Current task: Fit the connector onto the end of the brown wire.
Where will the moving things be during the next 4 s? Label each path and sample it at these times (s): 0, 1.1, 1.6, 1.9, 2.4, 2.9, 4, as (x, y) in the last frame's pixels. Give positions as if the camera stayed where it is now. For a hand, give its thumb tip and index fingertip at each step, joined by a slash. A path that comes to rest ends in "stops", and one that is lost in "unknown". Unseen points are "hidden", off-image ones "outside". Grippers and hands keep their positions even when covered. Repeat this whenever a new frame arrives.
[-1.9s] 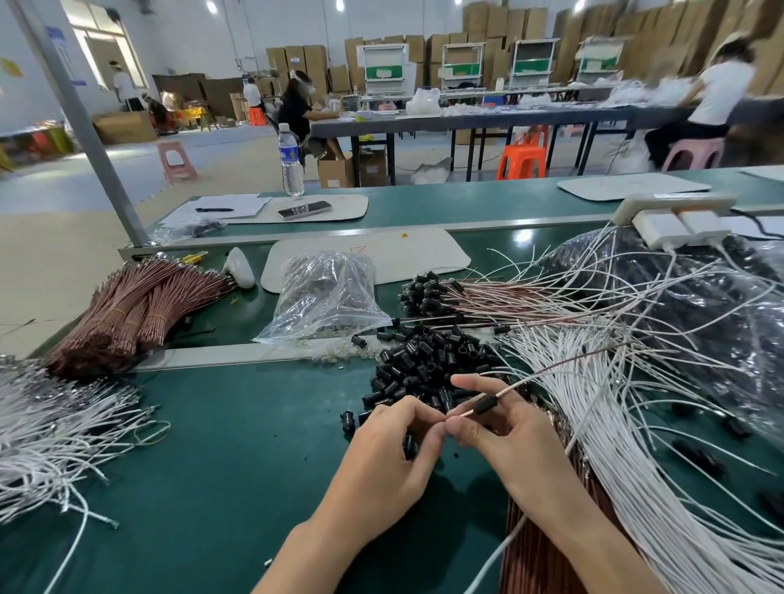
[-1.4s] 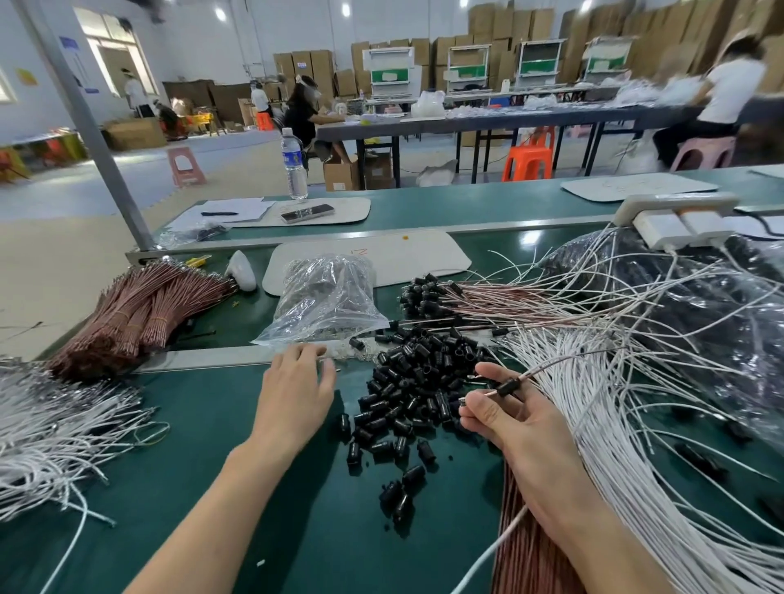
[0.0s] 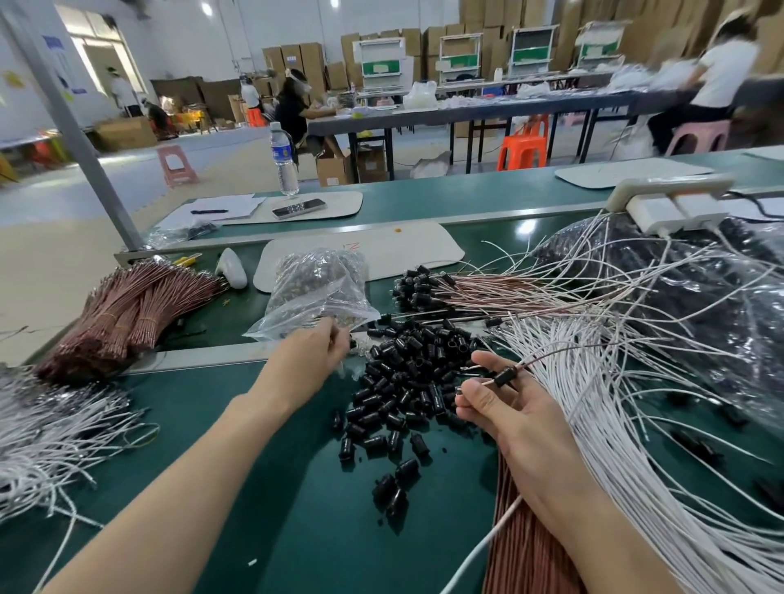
handful of clear plastic inserts: (333, 342) (321, 405) stops
left hand: (342, 332)/(332, 348) (439, 394)/(454, 376) (446, 406)/(458, 388) (443, 401)/(457, 386) (436, 397)/(450, 383) (442, 404)/(454, 381) (454, 408)/(455, 391)
right hand: (471, 387)/(471, 355) (472, 385)/(470, 354) (472, 387)/(467, 356) (469, 390)/(467, 357) (468, 390)/(466, 361) (468, 392)/(465, 371) (466, 392)/(458, 372)

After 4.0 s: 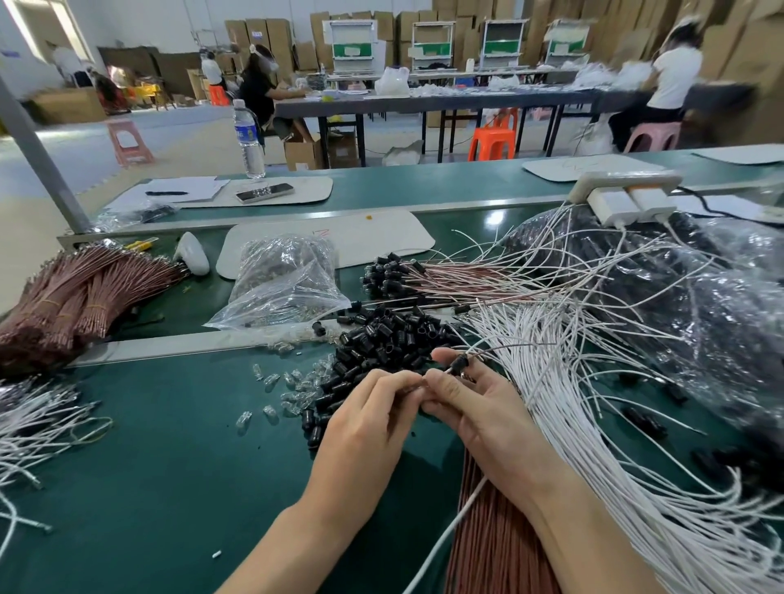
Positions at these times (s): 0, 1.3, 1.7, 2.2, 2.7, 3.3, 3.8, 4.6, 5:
brown and white wire pair with black connector: (458, 364) (444, 360) (423, 374) (416, 376) (419, 380) (414, 379) (412, 383) (354, 318) (405, 260)
left hand: (420, 391)/(422, 375) (410, 385)/(411, 375) (408, 388)/(409, 374) (405, 389)/(409, 369) (416, 386)/(416, 384) (401, 375)/(395, 383) (395, 371)/(383, 412) (324, 320)/(330, 313) (376, 207)/(358, 205)
right hand: (432, 375)/(425, 355) (452, 351)/(429, 356) (431, 362)/(416, 367) (425, 366)/(415, 368) (418, 377)/(413, 381) (429, 373)/(413, 374) (430, 378)/(413, 383) (499, 323)/(490, 312) (529, 194)/(525, 201)

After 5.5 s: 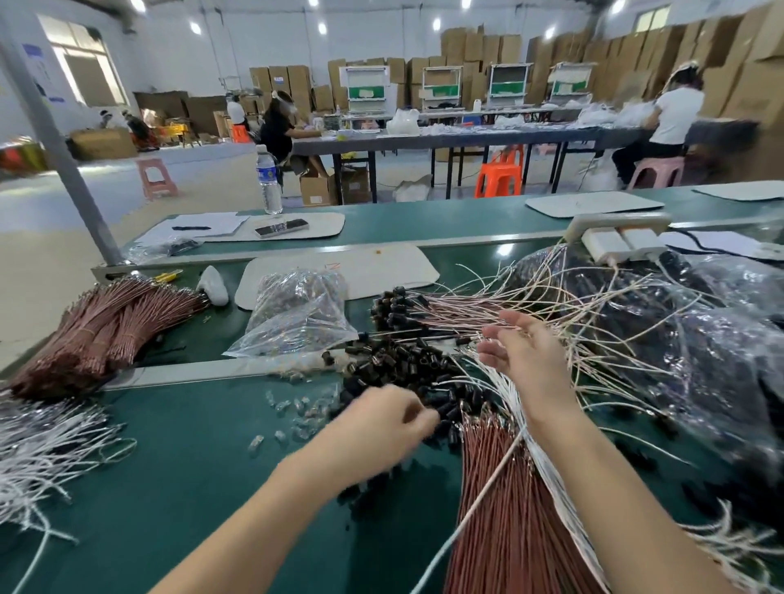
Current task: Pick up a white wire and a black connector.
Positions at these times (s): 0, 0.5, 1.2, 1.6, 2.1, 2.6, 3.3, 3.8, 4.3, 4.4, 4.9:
brown wire: hidden (475, 438) (307, 383) (318, 384) (328, 380) (337, 382) (355, 384) (419, 389) (515, 358) (560, 362) (608, 376)
black connector: hidden hidden (427, 418) (419, 421) (423, 389) (422, 394) (419, 383) (412, 388) (474, 362) (522, 360) (547, 362)
left hand: (438, 410)/(417, 437) (482, 455)/(468, 479) (274, 376)/(288, 374) (288, 377)/(299, 379) (295, 379)/(308, 377) (303, 380)/(316, 378) (325, 387)/(336, 383) (367, 392)/(369, 387) (396, 404)/(401, 395) (434, 402)/(441, 403) (479, 381)/(481, 371)
right hand: (501, 334)/(498, 316) (498, 358)/(490, 337) (401, 413)/(414, 399) (408, 415)/(408, 406) (426, 400)/(421, 384) (423, 406)/(415, 388) (431, 389)/(420, 366) (423, 392)/(412, 369) (482, 366)/(468, 354) (529, 363)/(518, 350) (556, 363)/(551, 348)

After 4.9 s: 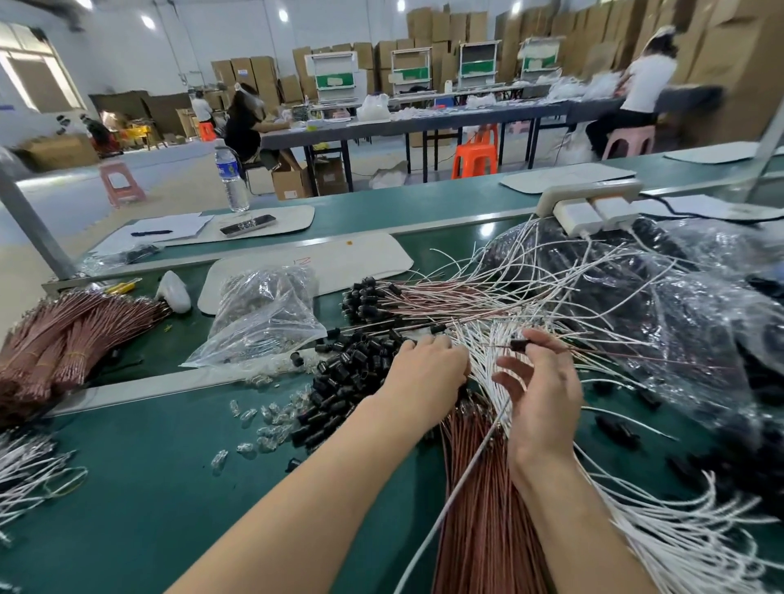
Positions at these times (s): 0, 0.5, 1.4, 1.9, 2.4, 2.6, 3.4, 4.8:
brown wire: (582, 355) (584, 349) (500, 350) (489, 351) (486, 351) (481, 350) (436, 368) (396, 378)
black connector: (519, 345) (510, 346) (449, 366) (438, 366) (436, 366) (430, 369) (382, 399) (327, 390)
white wire: (473, 374) (388, 349) (259, 433) (267, 430) (266, 433) (266, 433) (262, 447) (395, 367)
left hand: (454, 370)/(456, 360) (276, 271)/(279, 264) (344, 407)/(348, 397) (338, 408)/(354, 402) (332, 405)/(349, 399) (340, 405)/(353, 397) (357, 408)/(361, 396) (311, 396)/(316, 377)
right hand: (529, 345)/(521, 330) (519, 348)/(510, 334) (456, 368)/(445, 349) (444, 367)/(427, 345) (440, 369)/(428, 344) (436, 370)/(422, 346) (393, 399)/(382, 372) (500, 336)/(497, 336)

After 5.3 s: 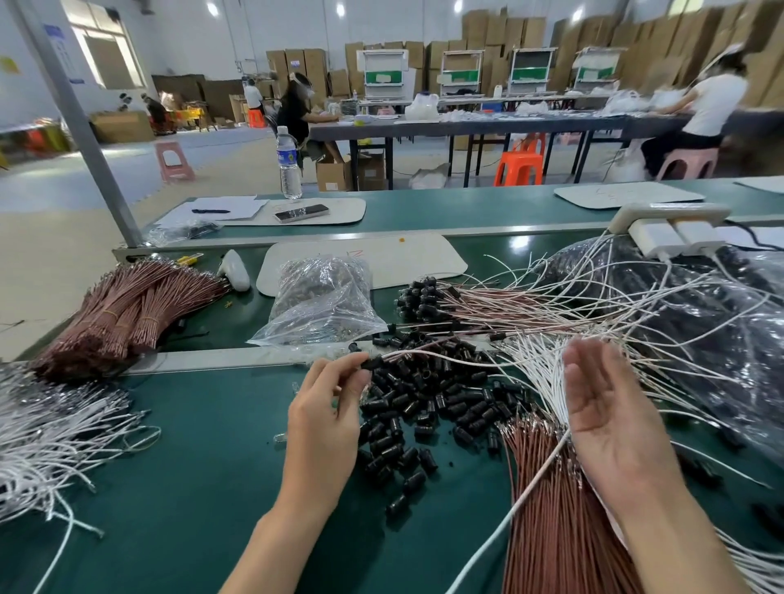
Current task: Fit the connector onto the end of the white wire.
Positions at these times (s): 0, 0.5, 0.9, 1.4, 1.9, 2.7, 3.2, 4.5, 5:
brown wire: (459, 361) (532, 388) (545, 384) (536, 385) (533, 384) (547, 378) (545, 379) (544, 377) (537, 369)
black connector: (371, 364) (465, 400) (489, 385) (478, 393) (483, 394) (483, 394) (478, 398) stops
white wire: (459, 363) (520, 389) (531, 380) (524, 386) (525, 387) (527, 385) (524, 387) (523, 386) (523, 376)
left hand: (362, 376)/(371, 357) (457, 420)/(446, 381) (449, 421)/(451, 410) (425, 412)/(447, 387) (438, 410)/(443, 387) (441, 412)/(455, 417) (440, 417)/(450, 424) (445, 428)/(442, 437) (441, 424)/(443, 433)
right hand: (601, 349)/(583, 345) (479, 383)/(458, 375) (503, 376)/(482, 369) (491, 382)/(467, 375) (465, 399)/(461, 382) (460, 401)/(464, 385) (456, 411)/(458, 386) (450, 414)/(456, 392) (468, 396)/(455, 383)

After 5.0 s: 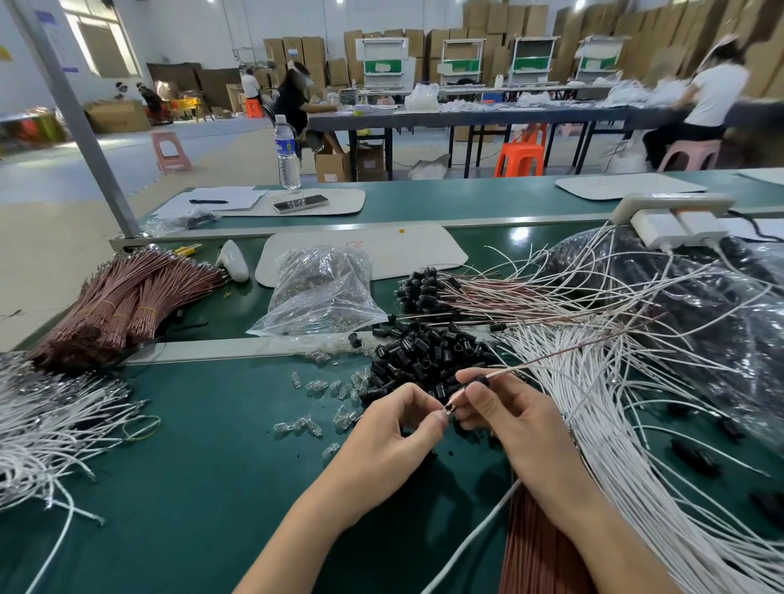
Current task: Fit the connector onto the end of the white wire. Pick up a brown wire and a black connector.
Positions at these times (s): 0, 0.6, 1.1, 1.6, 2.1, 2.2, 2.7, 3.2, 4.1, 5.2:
brown wire: (539, 359) (534, 364) (535, 361) (555, 362) (557, 362) (554, 361) (556, 364) (552, 377) (548, 374) (542, 377)
black connector: (475, 383) (466, 401) (475, 394) (495, 383) (498, 380) (498, 380) (497, 379) (499, 382) (496, 385) (487, 391)
white wire: (524, 365) (521, 370) (523, 367) (540, 368) (542, 366) (539, 366) (541, 368) (540, 376) (536, 377) (530, 381)
clear plastic insert: hidden hidden hidden hidden hidden hidden (374, 366) (459, 392) (460, 395) (455, 400)
left hand: (442, 414)/(443, 423) (444, 419)/(445, 425) (443, 414)/(447, 419) (359, 417)/(366, 412) (351, 406)/(363, 405) (346, 401)/(364, 395) (380, 373)/(383, 366) (453, 401)/(456, 389) (456, 406)/(457, 394) (448, 408)/(456, 390)
right hand: (469, 386)/(456, 372) (449, 408)/(446, 394) (454, 408)/(456, 386) (474, 395)/(472, 379) (478, 391)/(479, 373) (480, 391)/(477, 373) (477, 391)/(474, 370) (476, 385)/(482, 370) (474, 390)/(479, 375) (465, 399)/(465, 383)

